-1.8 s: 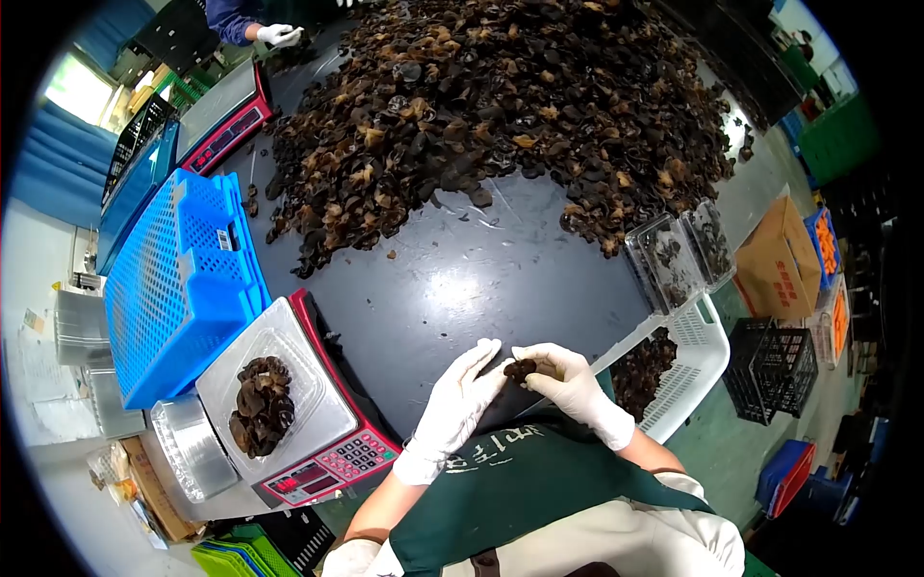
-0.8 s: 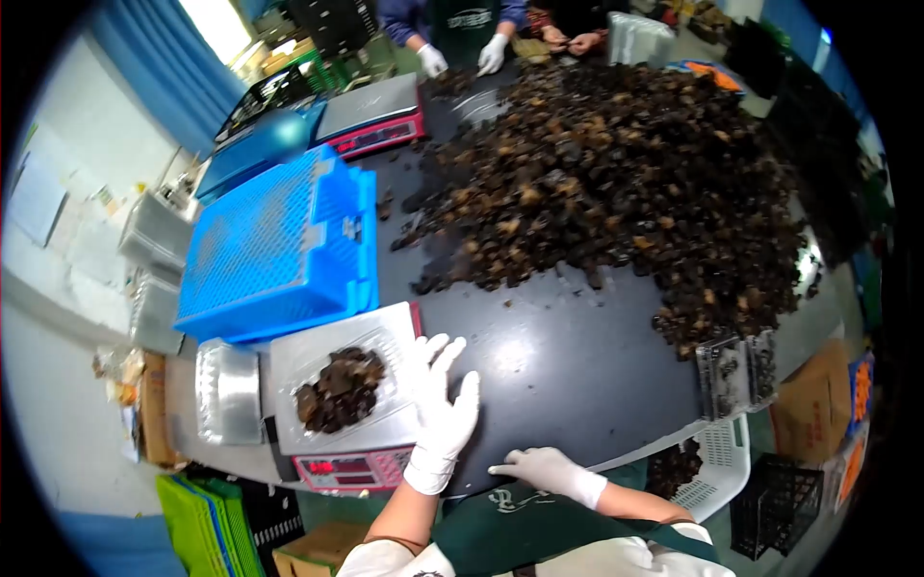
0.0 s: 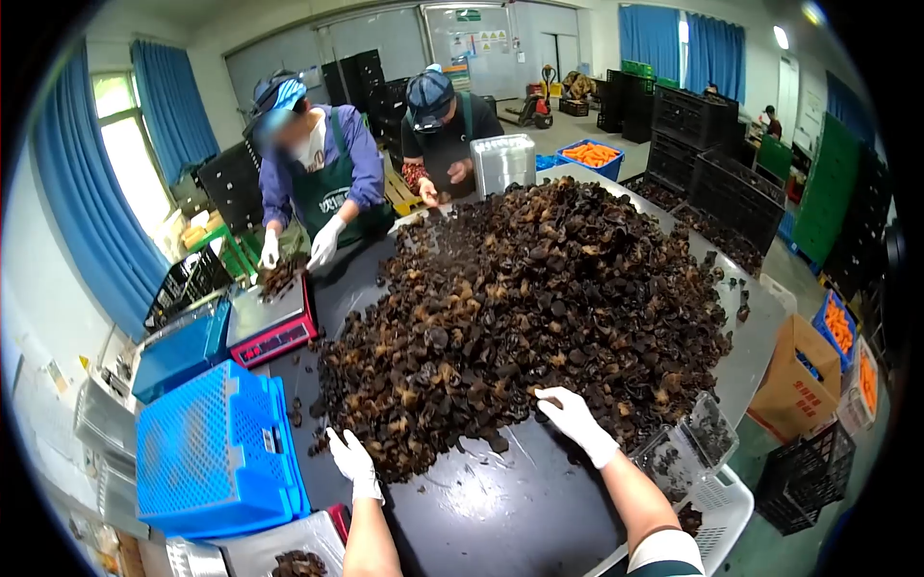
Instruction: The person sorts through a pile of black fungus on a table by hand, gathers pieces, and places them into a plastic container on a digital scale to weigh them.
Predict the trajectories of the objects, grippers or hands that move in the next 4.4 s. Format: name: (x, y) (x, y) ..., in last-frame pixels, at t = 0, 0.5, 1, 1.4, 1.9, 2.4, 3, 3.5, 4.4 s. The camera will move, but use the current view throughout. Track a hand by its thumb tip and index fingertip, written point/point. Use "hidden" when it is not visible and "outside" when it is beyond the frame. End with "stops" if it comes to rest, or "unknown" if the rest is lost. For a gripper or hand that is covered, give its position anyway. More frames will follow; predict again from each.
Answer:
handful of black fungus: hidden (431, 452) (478, 500) (448, 541) (448, 541) (448, 541) (462, 558) (454, 562) (454, 562)
left hand: (346, 430)/(326, 427) (402, 442)/(387, 436) (467, 492)/(446, 468) outside outside outside (449, 574)/(442, 558) (427, 568)/(424, 557) outside
right hand: (538, 406)/(537, 393) (464, 436)/(474, 407) (480, 484)/(483, 446) (513, 552)/(505, 531) (468, 541)/(474, 542) (494, 487)/(495, 468) (486, 576)/(479, 566) (591, 576)/(591, 570) (472, 569)/(461, 557)

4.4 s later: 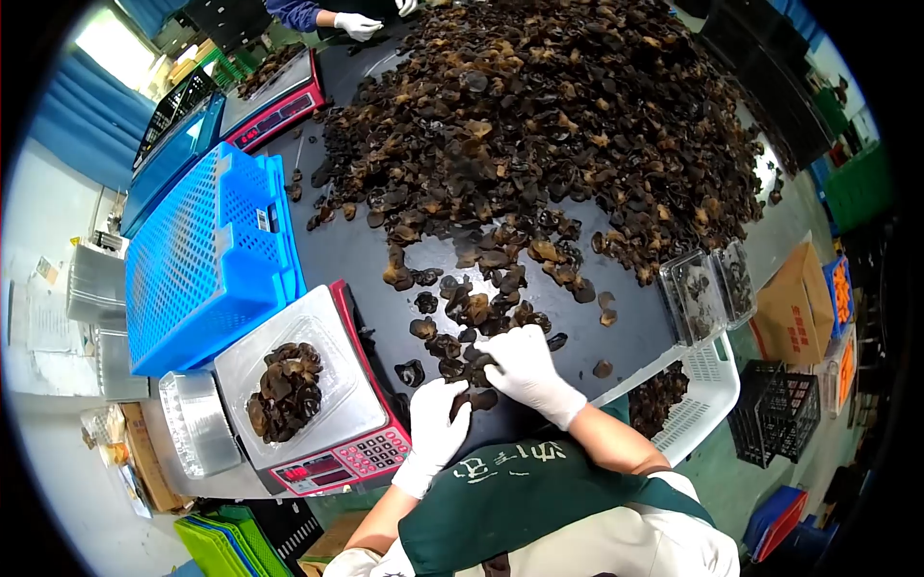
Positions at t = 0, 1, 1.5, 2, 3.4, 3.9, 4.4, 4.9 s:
handful of black fungus: (459, 364) (482, 371) (473, 381) (473, 381) (373, 422) (263, 393) (265, 393) (276, 392)
handful of black fungus: hidden hidden (535, 373) (535, 373) (509, 359) (328, 375) (287, 369) (297, 377)
left hand: (464, 405)/(462, 386) (481, 362)/(486, 331) (463, 418)/(447, 379) (465, 416)/(447, 377) (331, 391)/(352, 372) (261, 387)/(253, 378) (262, 395)/(250, 371) (208, 410)/(220, 390)
right hand: (491, 365)/(481, 347) (521, 363)/(525, 321) (545, 405)/(541, 386) (608, 385)/(611, 376) (519, 322)/(498, 322) (316, 362)/(316, 363) (288, 374)/(274, 367) (473, 280)/(471, 272)

